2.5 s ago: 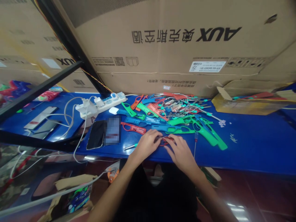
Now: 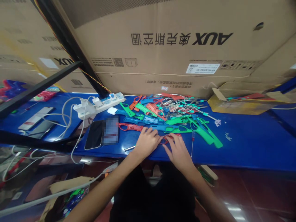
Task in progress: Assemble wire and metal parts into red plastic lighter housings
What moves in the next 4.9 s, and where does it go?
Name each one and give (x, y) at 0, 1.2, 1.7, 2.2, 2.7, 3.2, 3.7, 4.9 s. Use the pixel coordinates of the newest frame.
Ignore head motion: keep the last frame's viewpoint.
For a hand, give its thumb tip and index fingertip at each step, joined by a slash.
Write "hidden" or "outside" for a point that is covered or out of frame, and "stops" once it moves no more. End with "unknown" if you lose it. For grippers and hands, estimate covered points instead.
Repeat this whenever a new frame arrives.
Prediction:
metal nozzle tube with green collar and wire: (130, 149) (145, 143) (146, 141) (146, 139) (127, 144) (128, 141) (129, 141) (132, 143)
left hand: (161, 138)/(159, 139) (151, 142)/(151, 138) (149, 140)/(150, 140) (149, 139)/(150, 138) (150, 139)/(152, 138) (152, 140)/(155, 137) (152, 141)/(156, 137) (155, 141)/(157, 138)
right hand: (164, 145)/(164, 137) (164, 145)/(165, 137) (165, 144)/(165, 138) (163, 143)/(162, 137) (156, 139)/(154, 136) (157, 138)/(154, 136) (157, 139)/(153, 138) (174, 144)/(171, 136)

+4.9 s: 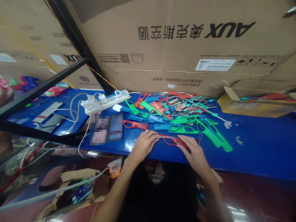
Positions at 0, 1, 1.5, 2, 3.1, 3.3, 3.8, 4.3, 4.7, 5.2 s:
left hand: (159, 140)/(161, 138) (156, 141)/(158, 140) (163, 141)/(164, 137) (163, 142)/(167, 139) (165, 145)/(163, 141) (165, 144)/(163, 141) (162, 139)/(161, 141) (162, 139)/(161, 138) (161, 139)/(161, 136) (156, 140)/(157, 139)
right hand: (179, 145)/(176, 136) (175, 143)/(170, 138) (175, 145)/(168, 140) (173, 146)/(168, 141) (169, 147)/(168, 141) (170, 147)/(168, 141) (170, 147)/(170, 138) (172, 146)/(170, 137) (172, 146)/(171, 136) (173, 145)/(170, 140)

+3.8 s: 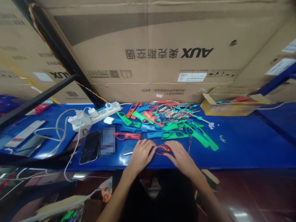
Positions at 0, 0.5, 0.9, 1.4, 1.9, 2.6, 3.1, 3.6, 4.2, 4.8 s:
left hand: (156, 147)/(155, 149) (156, 147)/(155, 146) (155, 147)/(155, 144) (150, 148)/(151, 148) (151, 148)/(153, 148) (151, 149)/(152, 149) (150, 149)/(151, 144) (144, 145)/(147, 143) (141, 143)/(144, 141) (160, 123)/(161, 122)
right hand: (165, 154)/(164, 145) (166, 153)/(163, 143) (166, 153)/(164, 143) (167, 152)/(163, 147) (167, 152)/(162, 148) (167, 151)/(164, 146) (190, 142)/(188, 140) (225, 134)/(227, 138) (223, 136)/(223, 140) (223, 137)/(222, 139)

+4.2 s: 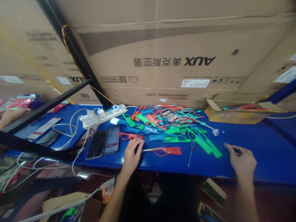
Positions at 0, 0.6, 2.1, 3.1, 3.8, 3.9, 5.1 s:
small metal igniter part: hidden hidden (149, 143) (154, 147) (155, 149) stops
left hand: (143, 144)/(145, 142) (162, 126)/(164, 125) (148, 146)/(146, 145) (148, 148)/(154, 147) (153, 150)/(157, 147) stops

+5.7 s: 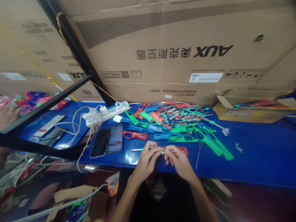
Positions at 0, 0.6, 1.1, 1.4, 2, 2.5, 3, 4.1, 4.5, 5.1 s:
red plastic lighter housing: (184, 150) (184, 150) (184, 150) (184, 150) (171, 152) (171, 151) (165, 153) (166, 153) stops
metal nozzle tube with green collar and wire: (136, 150) (136, 150) (136, 150) (136, 150) (136, 150) (134, 150) (128, 153) stops
small metal igniter part: (162, 152) (163, 153) (161, 150) (165, 151) (181, 152) (174, 152) (171, 154) (168, 151) stops
left hand: (158, 153)/(165, 150) (158, 154)/(166, 150) (157, 151)/(161, 146) (159, 153)/(162, 142) (165, 146)/(166, 143) (165, 146)/(166, 149) (159, 147)/(162, 146) (161, 150)/(165, 151) (161, 150)/(165, 152) (162, 151)/(166, 154)
right hand: (166, 150)/(165, 155) (166, 151)/(165, 157) (165, 152)/(163, 142) (162, 153)/(159, 149) (180, 154)/(180, 153) (173, 155)/(174, 153) (167, 156)/(169, 154) (167, 153)/(168, 152) (167, 153)/(168, 152) (167, 155)/(166, 155)

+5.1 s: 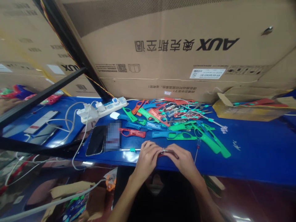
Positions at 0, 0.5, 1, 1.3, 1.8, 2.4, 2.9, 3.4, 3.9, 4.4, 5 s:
red plastic lighter housing: (164, 153) (164, 152) (164, 153) (165, 153) (165, 152) (160, 152) (160, 153) (160, 152) (159, 151) (155, 148) (155, 148)
metal nozzle tube with green collar and wire: (126, 150) (126, 149) (125, 150) (126, 150) (126, 151) (124, 150) (125, 152) (125, 153) (124, 155) (118, 157) (131, 154)
small metal igniter part: (166, 150) (167, 150) (166, 151) (166, 150) (167, 150) (167, 149) (167, 150) (166, 150) (161, 148) (178, 148) (182, 145)
left hand: (160, 149)/(165, 152) (161, 150)/(164, 151) (160, 150)/(164, 152) (163, 152)/(164, 153) (163, 152)/(164, 149) (149, 154)/(151, 150) (151, 154)/(157, 149) (152, 156)/(157, 149) (155, 151)/(158, 146) (153, 147)/(156, 149) (154, 116)/(155, 115)
right hand: (165, 153)/(164, 153) (166, 152)/(166, 152) (165, 154)/(165, 152) (166, 153)/(165, 151) (166, 153)/(166, 150) (167, 150)/(166, 148) (168, 151)/(166, 148) (168, 151)/(164, 148) (165, 151)/(161, 148) (179, 150)/(176, 148) (183, 149)/(181, 146)

